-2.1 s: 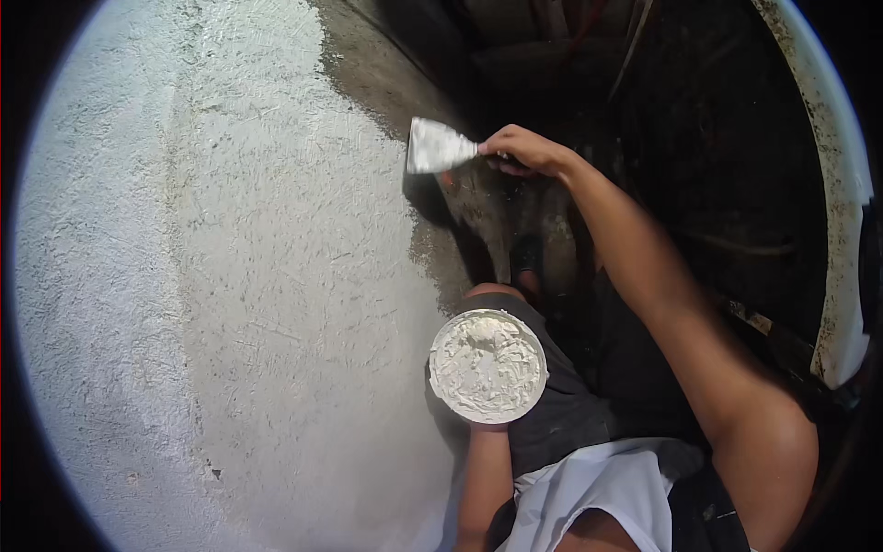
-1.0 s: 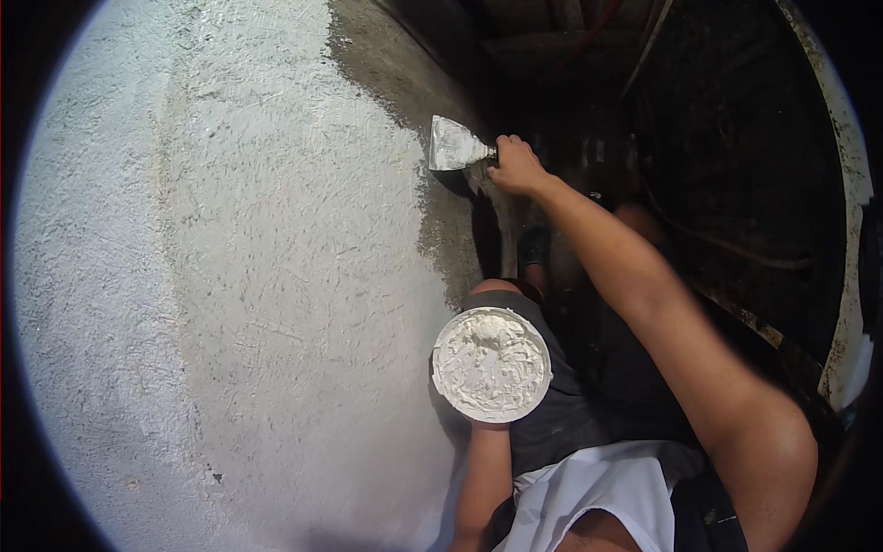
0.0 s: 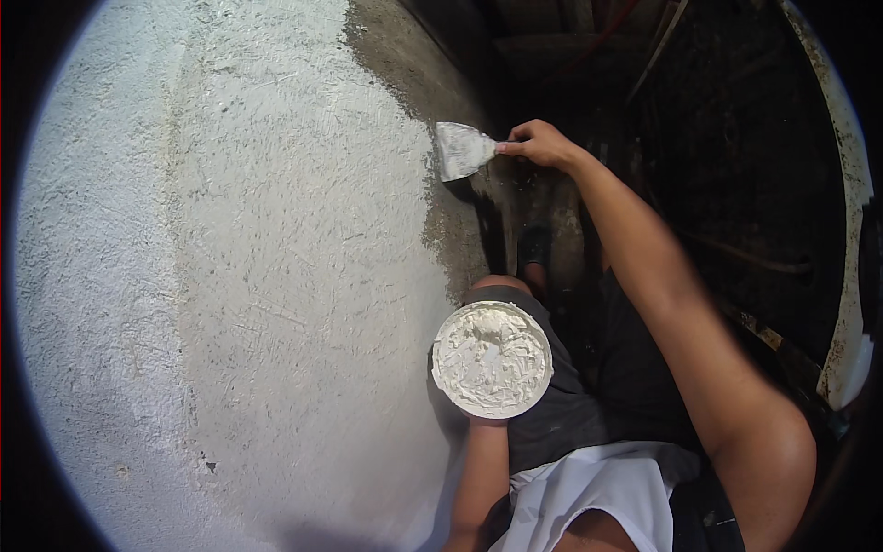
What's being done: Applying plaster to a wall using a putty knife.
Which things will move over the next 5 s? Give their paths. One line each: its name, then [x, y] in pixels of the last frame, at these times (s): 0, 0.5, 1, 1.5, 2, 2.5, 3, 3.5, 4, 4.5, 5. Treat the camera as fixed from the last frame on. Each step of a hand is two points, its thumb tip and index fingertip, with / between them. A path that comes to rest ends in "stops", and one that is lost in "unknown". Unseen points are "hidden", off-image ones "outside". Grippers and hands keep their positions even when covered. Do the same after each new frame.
putty knife with black handle: [475, 149] [454, 147] [442, 139] [447, 122] [454, 123] [458, 133] [466, 159] [422, 172] [501, 157] [560, 231] [568, 311]
round white tub of plaster: [491, 359] [493, 358] hidden hidden hidden [488, 361] [489, 362] [491, 356] [493, 349] [494, 337] [499, 344]
right hand: [498, 146]/[513, 153] [479, 151]/[492, 158] [471, 140]/[483, 150] [479, 125]/[488, 135] [481, 129]/[496, 134] [482, 137]/[497, 139] [491, 153]/[504, 153] [451, 173]/[464, 176] [527, 163]/[546, 162] [601, 254]/[595, 297] [607, 333]/[617, 336]

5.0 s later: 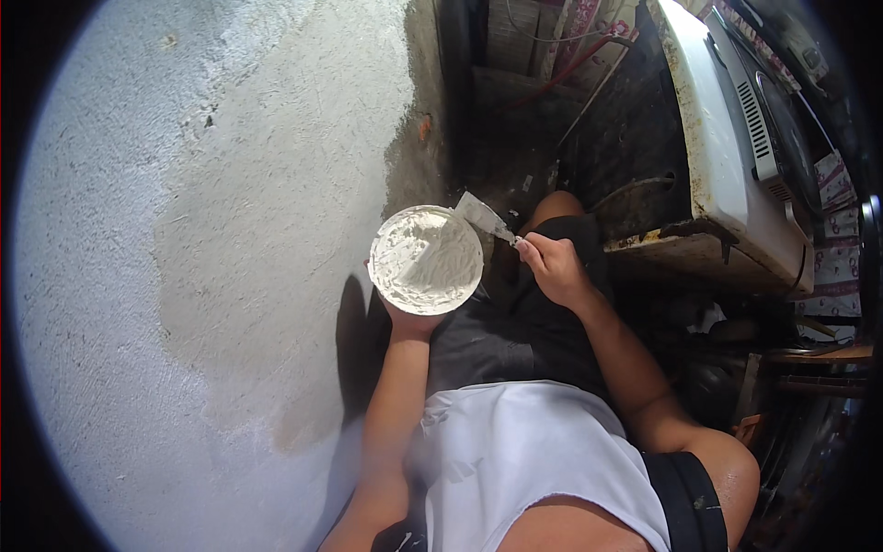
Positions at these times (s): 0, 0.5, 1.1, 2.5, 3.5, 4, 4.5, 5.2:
putty knife with black handle: [493, 224] [490, 228] [492, 231] [511, 224] [504, 215] [506, 211] [512, 222] [512, 228]
right hand: [523, 241]/[530, 255] [517, 244]/[532, 256] [515, 245]/[532, 256] [539, 247]/[544, 244] [538, 247]/[544, 222] [538, 245]/[546, 220] [542, 254]/[548, 231] [536, 254]/[544, 242]

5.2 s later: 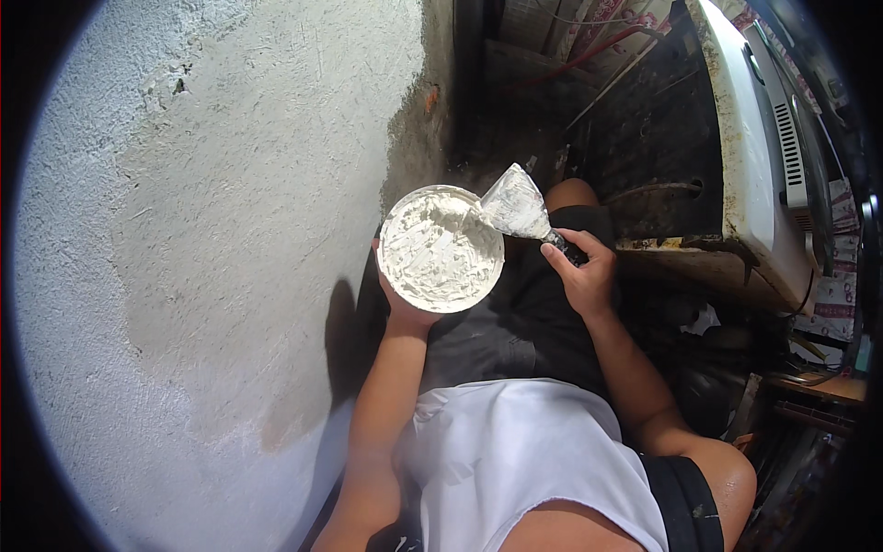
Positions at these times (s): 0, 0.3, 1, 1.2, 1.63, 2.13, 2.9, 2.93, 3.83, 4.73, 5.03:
putty knife with black handle: [527, 214] [529, 199] [447, 125] [435, 133] [391, 143] [396, 134] [402, 122] [402, 122] [433, 126] [400, 107] [421, 127]
round white tub of plaster: [440, 248] [438, 249] [421, 253] [421, 255] [421, 255] [413, 268] [403, 283] [404, 281] [398, 286] [408, 276] [405, 277]
right hand: [550, 244]/[560, 232] [550, 236]/[553, 228] [470, 141]/[468, 127] [460, 147]/[453, 139] [425, 147]/[422, 143] [430, 142]/[428, 137] [428, 137]/[428, 132] [427, 138]/[427, 132] [450, 147]/[455, 138] [438, 124]/[436, 117] [447, 149]/[446, 139]

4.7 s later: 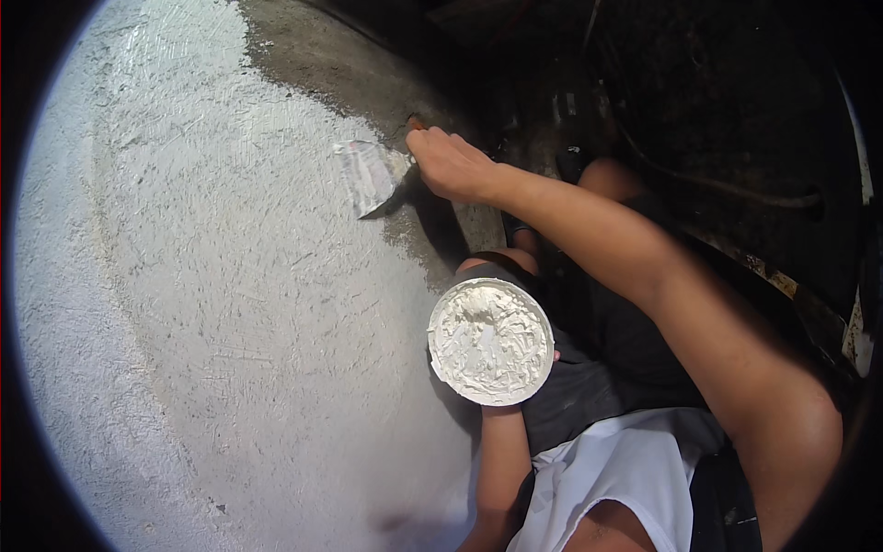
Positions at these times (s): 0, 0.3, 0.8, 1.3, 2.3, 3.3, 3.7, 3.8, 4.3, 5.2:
putty knife with black handle: [384, 171] [424, 159] [397, 146] [393, 173] [446, 159] [459, 139] [421, 197] [421, 200] [447, 153] [548, 291]
round white tub of plaster: [491, 341] [489, 342] [491, 339] [488, 338] [491, 333] [486, 320] [485, 323] [484, 322] [485, 321] [496, 315]
left hand: [453, 348]/[490, 307] [454, 348]/[489, 307] [454, 342]/[492, 303] [458, 343]/[491, 303] [453, 335]/[487, 293] [439, 342]/[466, 289] [436, 343]/[467, 293] [436, 342]/[464, 292] [435, 340]/[468, 287] [437, 338]/[471, 286]
right hand: [435, 159]/[428, 151] [466, 165]/[459, 153] [452, 163]/[444, 145] [440, 165]/[436, 158] [484, 160]/[484, 148] [493, 163]/[500, 153] [463, 207]/[457, 184] [464, 208]/[455, 188] [490, 168]/[481, 148] [600, 307]/[604, 287]

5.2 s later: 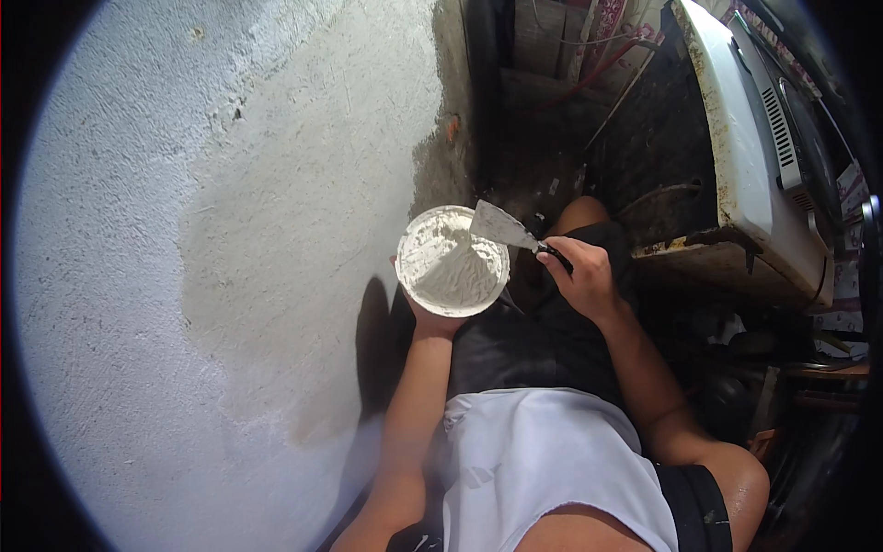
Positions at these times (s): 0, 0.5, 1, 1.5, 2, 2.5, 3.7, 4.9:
putty knife with black handle: [513, 232] [515, 238] [501, 247] [507, 191] [454, 182] [429, 196] [437, 183] [426, 181]
round white tub of plaster: [453, 261] [457, 261] [460, 261] [453, 261] [447, 270] [442, 279] hidden [441, 276]
right hand: [546, 256]/[553, 243] [543, 263]/[550, 252] [535, 268]/[535, 268] [533, 222]/[524, 221] [485, 189]/[479, 173] [462, 194]/[454, 183] [466, 186]/[463, 179] [456, 179]/[454, 173]

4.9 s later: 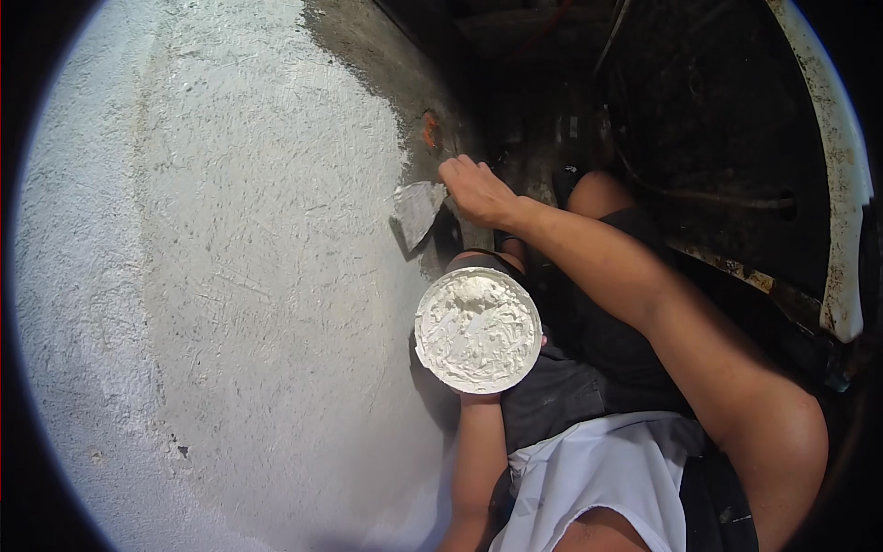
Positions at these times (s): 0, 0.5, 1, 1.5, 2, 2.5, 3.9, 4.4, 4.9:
putty knife with black handle: [425, 206] [442, 193] [417, 201] [417, 198] [441, 182] [421, 216] [445, 194] [428, 219] [445, 206]
right hand: [459, 188]/[454, 181] [480, 184]/[476, 175] [458, 197]/[454, 186] [456, 188]/[454, 180] [479, 179]/[478, 173] [450, 203]/[448, 196] [471, 211]/[471, 191] [455, 203]/[452, 197] [474, 196]/[474, 193]

